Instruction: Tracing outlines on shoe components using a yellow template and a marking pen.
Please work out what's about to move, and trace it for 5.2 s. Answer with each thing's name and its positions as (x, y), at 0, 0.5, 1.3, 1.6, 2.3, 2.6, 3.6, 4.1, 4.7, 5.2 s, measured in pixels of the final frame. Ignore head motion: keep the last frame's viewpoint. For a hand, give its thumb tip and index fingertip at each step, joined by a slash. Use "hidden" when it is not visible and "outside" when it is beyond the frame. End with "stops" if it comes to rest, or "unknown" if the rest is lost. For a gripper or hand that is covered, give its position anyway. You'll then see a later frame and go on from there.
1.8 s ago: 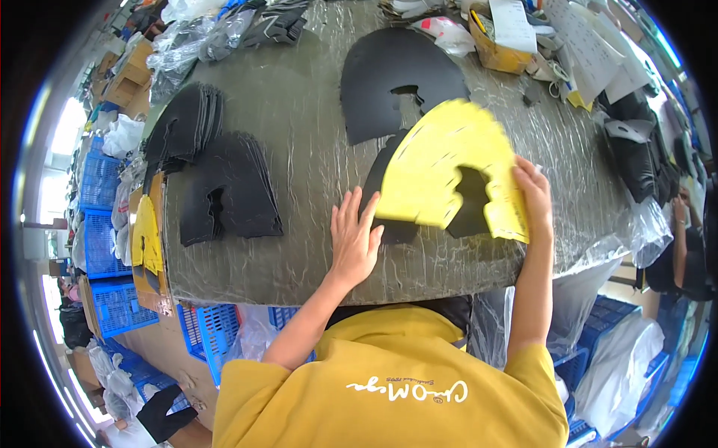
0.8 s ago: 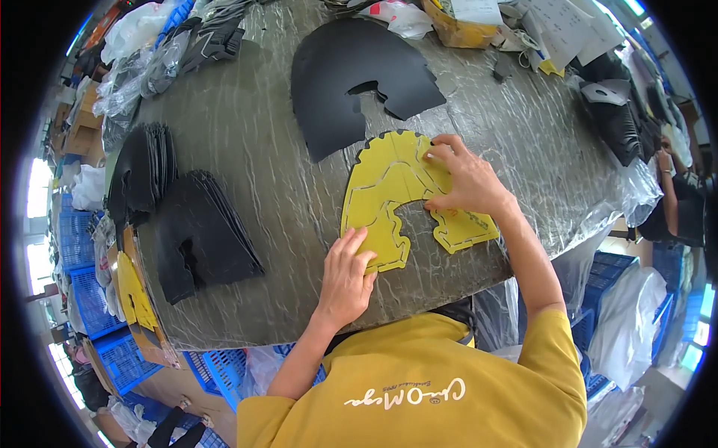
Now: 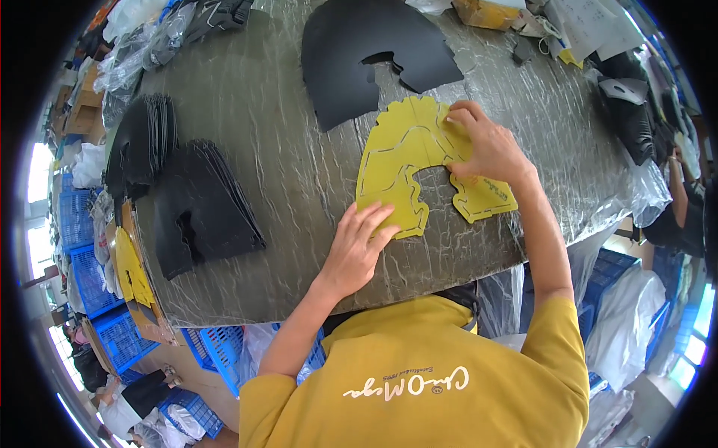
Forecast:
white marking pen: hidden hidden hidden (456, 120) (409, 181) (425, 171) (433, 163) (434, 168) (436, 184) (438, 199)
left hand: (374, 243)/(393, 227) (377, 239)/(399, 221) (379, 237)/(404, 213) stops
right hand: (452, 164)/(450, 118) (453, 164)/(447, 116) (453, 160)/(444, 114) (450, 146)/(450, 118) (404, 182)/(404, 180) (414, 170)/(415, 171) (424, 159)/(425, 161) (425, 164)/(426, 165) (429, 181)/(429, 182) (430, 192)/(430, 193)

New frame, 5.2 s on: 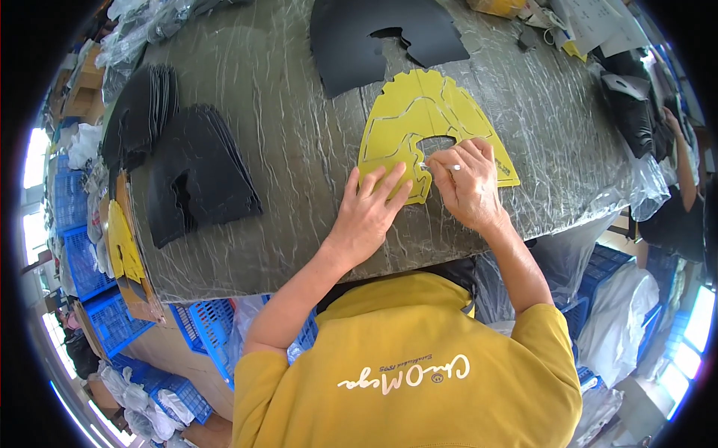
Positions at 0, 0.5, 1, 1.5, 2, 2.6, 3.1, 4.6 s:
white marking pen: (442, 167) (441, 180) (451, 178) (450, 192) (447, 196) (413, 197) (402, 200) (436, 196)
left hand: (381, 205)/(404, 183) (383, 205)/(405, 181) (379, 204)/(405, 182) (380, 203)/(405, 180) (380, 201)/(405, 180) (385, 182)/(400, 175) (383, 185)/(399, 175) (378, 181)/(404, 177)
right hand: (434, 160)/(434, 161) (437, 172)/(436, 173) (444, 175)/(445, 174) (442, 187)/(444, 186) (440, 193)/(444, 194) (399, 199)/(398, 196) (397, 198)/(397, 196) (429, 194)/(430, 194)

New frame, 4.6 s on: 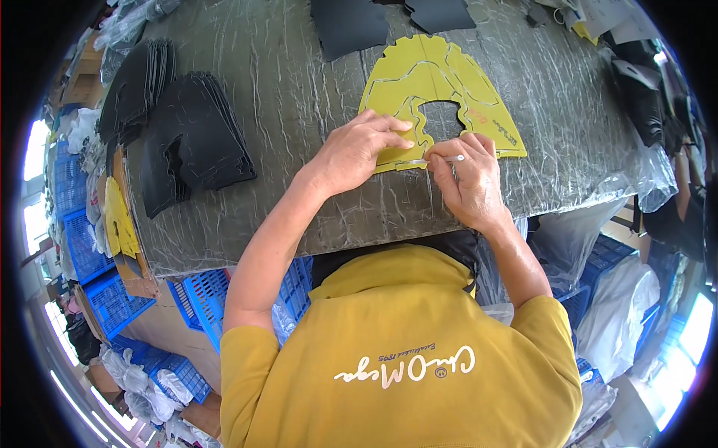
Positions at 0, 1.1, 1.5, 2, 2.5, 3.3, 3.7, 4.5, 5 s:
white marking pen: (439, 160) (490, 105) (499, 90) (392, 99) (401, 79) (431, 71) (444, 63) (457, 60) (467, 73)
left hand: (377, 145)/(405, 142) (416, 135)/(438, 118) (426, 140)/(462, 123) (435, 141)/(446, 109) (438, 138)/(456, 121) (434, 143)/(452, 131) (429, 145)/(456, 127) stops
right hand: (431, 158)/(432, 158) (468, 153)/(481, 116) (473, 136)/(484, 102) (384, 100)/(384, 103) (394, 75)/(393, 79) (422, 67)/(422, 73) (435, 60)/(434, 64) (452, 56)/(449, 60) (462, 68)/(462, 71)

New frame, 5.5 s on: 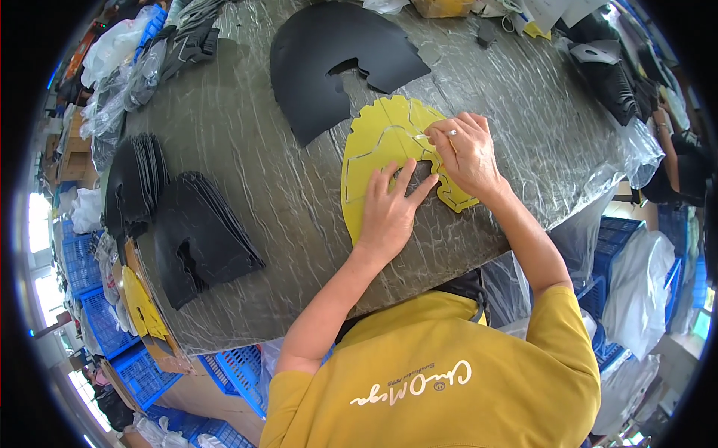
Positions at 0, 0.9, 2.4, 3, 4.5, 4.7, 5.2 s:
white marking pen: (436, 134) (446, 146) hidden (467, 179) (472, 193) (474, 198) (482, 205)
right hand: (433, 133)/(432, 135) (444, 144)/(444, 144) unknown

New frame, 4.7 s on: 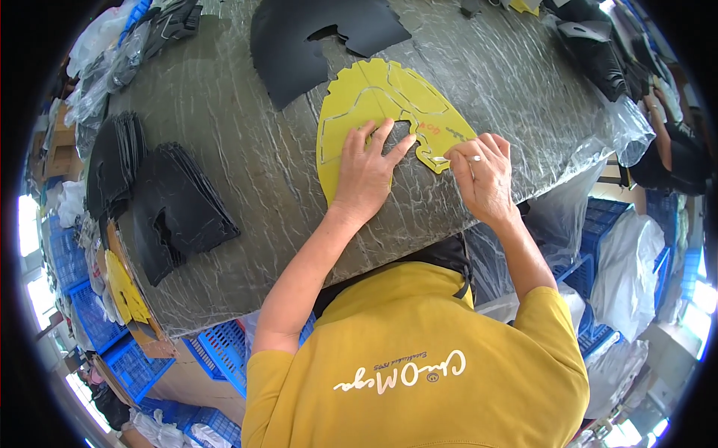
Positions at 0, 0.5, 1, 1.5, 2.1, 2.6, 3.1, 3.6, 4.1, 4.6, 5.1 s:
white marking pen: (455, 158) (464, 166) (479, 158) (483, 158) (513, 136) (425, 66) (416, 62) (411, 78) (428, 91) (447, 107) (466, 106)
right hand: (453, 153)/(453, 155) (460, 161)/(460, 164) (479, 151)/(475, 153) (486, 151)/(481, 153) (506, 127)/(502, 126) (419, 61)/(416, 64) (407, 58)/(407, 60) (406, 71)/(407, 74) (425, 86)/(426, 89) (444, 102)/(445, 105) (465, 100)/(464, 105)

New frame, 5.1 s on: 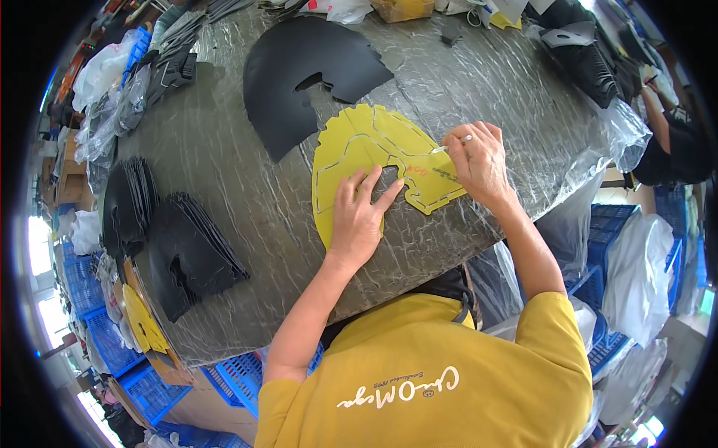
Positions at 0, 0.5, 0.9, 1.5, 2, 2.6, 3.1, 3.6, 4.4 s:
yellow shoe template: (375, 149) (374, 149) (375, 151) (374, 150) (365, 148) (385, 132) (424, 42) (429, 64) (432, 86)
white marking pen: (451, 143) (446, 125) (419, 111) (437, 128) (467, 104) hidden hidden (515, 92) (507, 96)
black shoe upper piece: hidden hidden hidden hidden hidden hidden (361, 131) (211, 174) (184, 244)
black shoe upper piece: (309, 59) (309, 59) (309, 59) (309, 59) (309, 59) (309, 59) (309, 59) (309, 59) (294, 65)
left hand: (374, 208)/(399, 182) (375, 208)/(400, 182) (375, 208)/(402, 182) (374, 209)/(400, 183) (372, 203)/(396, 179) (387, 187)/(397, 166) (328, 189)/(307, 170) (180, 259)/(155, 221) (288, 135)/(279, 109)
right hand: (450, 137)/(450, 142) (443, 119)/(441, 124) (412, 110)/(412, 109) (435, 120)/(432, 124) (453, 111)/(448, 115) (434, 113)/(435, 109) (501, 77)/(492, 69) (490, 85)/(476, 75) (483, 92)/(469, 81)

